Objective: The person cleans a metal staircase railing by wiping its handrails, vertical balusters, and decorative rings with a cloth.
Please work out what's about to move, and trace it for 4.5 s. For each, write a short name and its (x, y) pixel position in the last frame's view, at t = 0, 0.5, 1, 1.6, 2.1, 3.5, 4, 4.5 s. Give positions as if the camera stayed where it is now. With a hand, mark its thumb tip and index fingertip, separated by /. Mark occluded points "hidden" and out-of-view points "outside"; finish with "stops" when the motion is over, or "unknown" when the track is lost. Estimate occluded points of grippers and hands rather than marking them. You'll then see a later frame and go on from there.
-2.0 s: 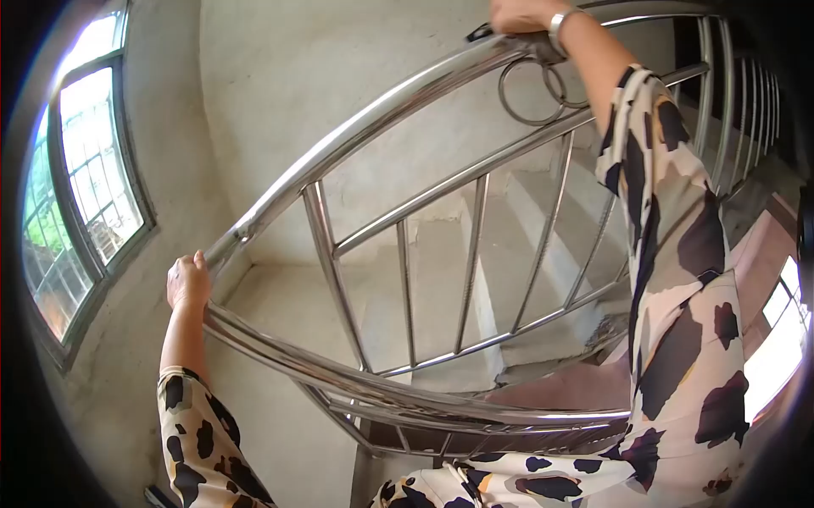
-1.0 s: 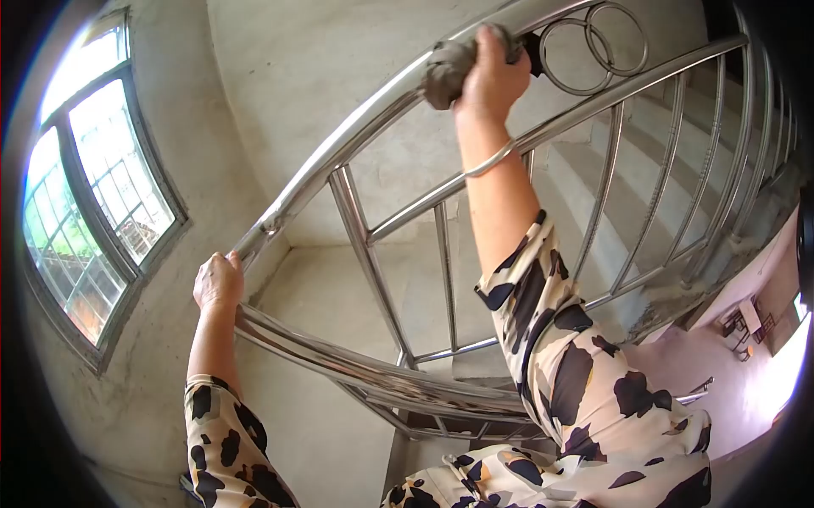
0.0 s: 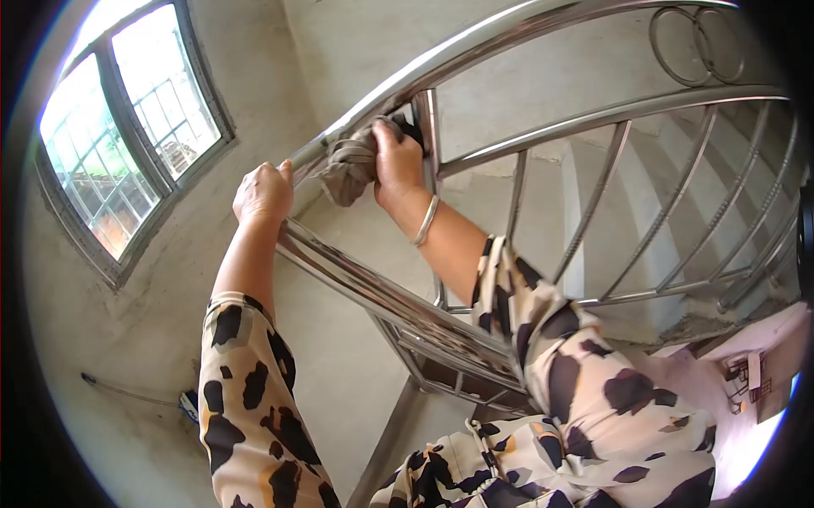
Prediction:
gray and black cleaning cloth: (356, 163) (316, 190) (421, 145) (424, 141) (570, 96) (614, 150) (561, 269) (553, 282)
left hand: (286, 162)/(273, 179) (291, 160)/(277, 175) (282, 156)/(273, 172) (282, 157)/(274, 173) (278, 159)/(270, 173) (294, 179)/(273, 168) stops
right hand: (377, 120)/(375, 126) (330, 154)/(315, 164) (426, 95)/(421, 93) (415, 143)/(440, 121) (583, 130)/(574, 122) (613, 137)/(625, 130) (566, 246)/(573, 243) (555, 268)/(557, 265)

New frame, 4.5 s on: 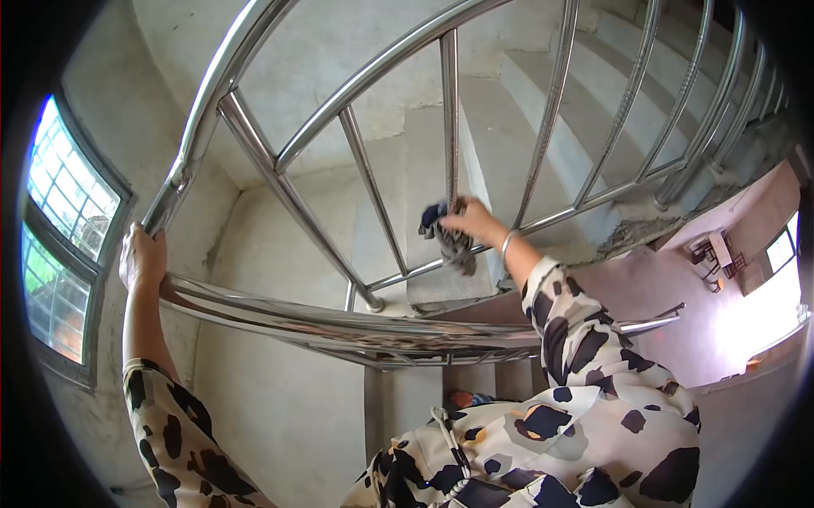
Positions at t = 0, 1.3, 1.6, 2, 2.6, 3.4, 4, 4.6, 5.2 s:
gray and black cleaning cloth: (448, 234) (402, 272) (372, 199) (277, 194) (349, 293) (376, 283) (259, 194) (286, 182) (355, 263)
left hand: (156, 232)/(139, 228) (159, 228)/(139, 224) (160, 230)/(141, 230) (161, 231)/(141, 230) (170, 226)/(146, 221) (171, 229)/(146, 221) (154, 232)/(137, 233) (158, 231)/(148, 230) (172, 216)/(151, 215)
right hand: (444, 219)/(447, 215) (402, 273)/(410, 265) (371, 200)/(374, 196) (278, 222)/(278, 187) (361, 297)/(356, 294) (372, 276)/(382, 270) (265, 193)/(258, 171) (286, 227)/(290, 223) (361, 296)/(362, 294)

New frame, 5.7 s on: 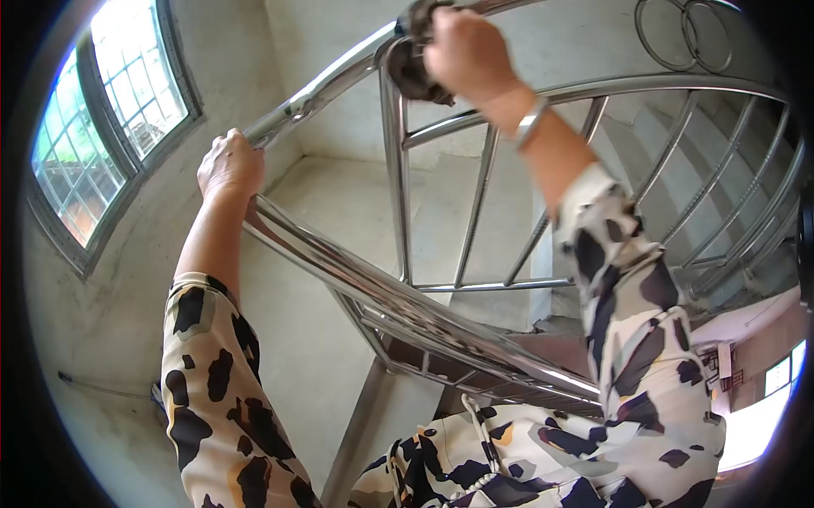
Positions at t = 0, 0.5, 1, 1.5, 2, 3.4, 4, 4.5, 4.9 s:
gray and black cleaning cloth: (415, 57) (421, 137) (383, 168) (378, 213) (405, 208) (405, 312) (488, 206) (461, 255) (447, 277)
left hand: (256, 149)/(238, 140) (262, 146)/(242, 138) (266, 150)/(244, 142) (268, 149)/(246, 144) (268, 149)/(241, 132) (257, 150)/(235, 135) (248, 152)/(226, 129) (237, 152)/(219, 128) (247, 157)/(231, 134)
right hand: (438, 39)/(441, 32) (422, 101)/(416, 100) (411, 133)/(400, 115) (394, 193)/(392, 189) (428, 207)/(428, 186) (403, 313)/(400, 310) (499, 241)/(496, 212) (425, 288)/(426, 282) (447, 298)/(447, 297)

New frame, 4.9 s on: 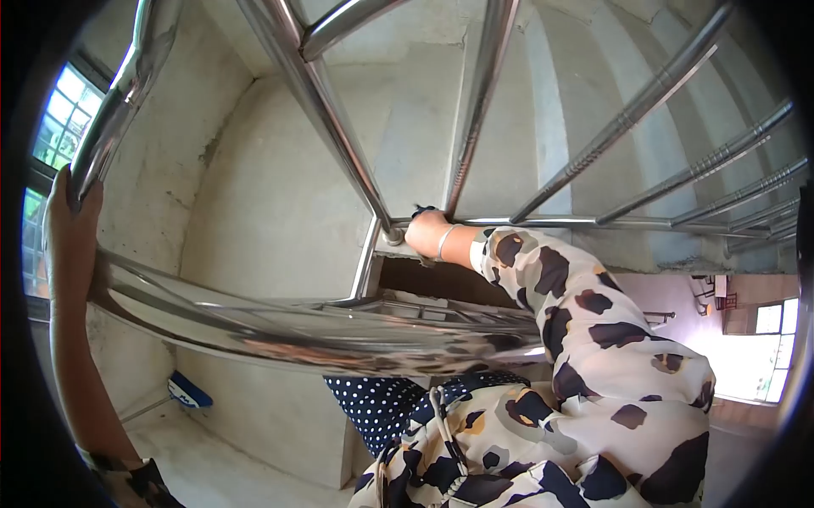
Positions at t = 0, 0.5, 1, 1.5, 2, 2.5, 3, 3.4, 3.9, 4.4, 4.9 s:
gray and black cleaning cloth: (425, 212) (403, 230) (455, 202) (505, 261) (521, 226) (564, 216) (574, 227) (686, 253) (615, 253) (635, 224) (682, 211)
left hand: (88, 186)/(69, 166) (82, 192)/(61, 173) (84, 185)/(66, 163) (83, 186)/(65, 162) (79, 186)/(61, 159) (81, 188)/(63, 159) (79, 191)/(68, 161) (82, 187)/(65, 156) (81, 189)/(65, 160) (79, 191)/(61, 161) (177, 51)/outside
right hand: (427, 241)/(427, 238) (418, 236)/(419, 230) (481, 195)/(476, 188) (523, 272)/(519, 264) (527, 221)/(524, 214) (574, 229)/(569, 214) (581, 249)/(580, 237) (689, 256)/(692, 247) (604, 262)/(606, 251) (629, 248)/(640, 222) (674, 242)/(684, 220)

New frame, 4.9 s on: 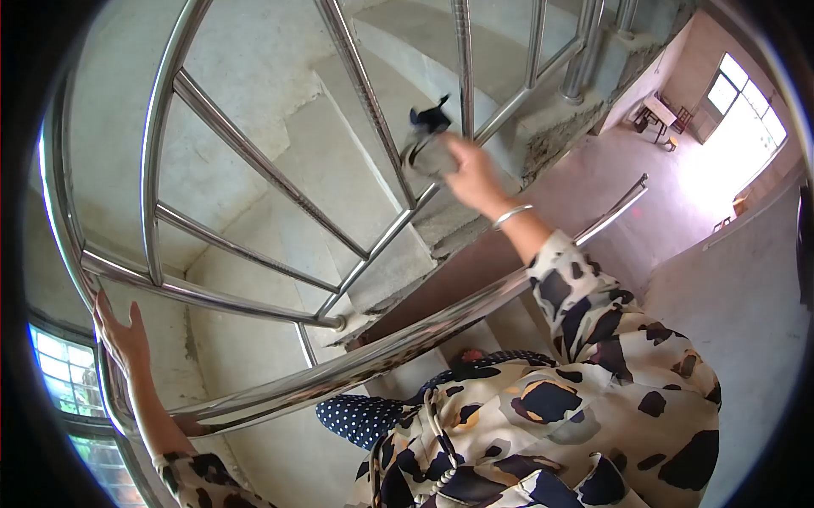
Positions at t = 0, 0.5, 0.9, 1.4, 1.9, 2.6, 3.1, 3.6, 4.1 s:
gray and black cleaning cloth: (429, 144) (523, 66) (470, 97) hidden (470, 119) (359, 111) outside (400, 210) (210, 138)
left hand: (124, 306)/(98, 288) (156, 308)/(138, 288) (170, 308)/(142, 284) (125, 261)/(125, 265) stops
right hand: (446, 169)/(439, 147) (539, 78)/(545, 45) (469, 113)/(489, 88) outside (463, 135)/(475, 109) (369, 146)/(368, 118) outside (410, 219)/(406, 209) (235, 176)/(226, 135)

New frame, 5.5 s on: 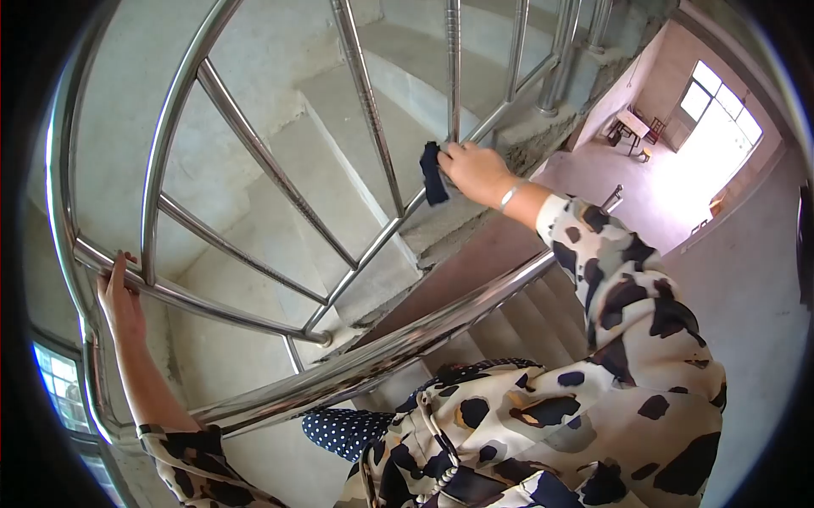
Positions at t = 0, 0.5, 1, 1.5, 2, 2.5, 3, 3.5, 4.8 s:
gray and black cleaning cloth: (435, 173) (415, 217) (432, 209) (490, 102) (482, 104) (532, 95) (539, 95) (559, 70) (484, 134)
right hand: (454, 170)/(449, 161) (439, 225)/(428, 214) (422, 204)/(418, 201) (508, 121)/(507, 112) (507, 117)/(498, 109) (544, 93)/(553, 76) (520, 109)/(527, 97) (532, 70)/(541, 70) (458, 150)/(480, 118)

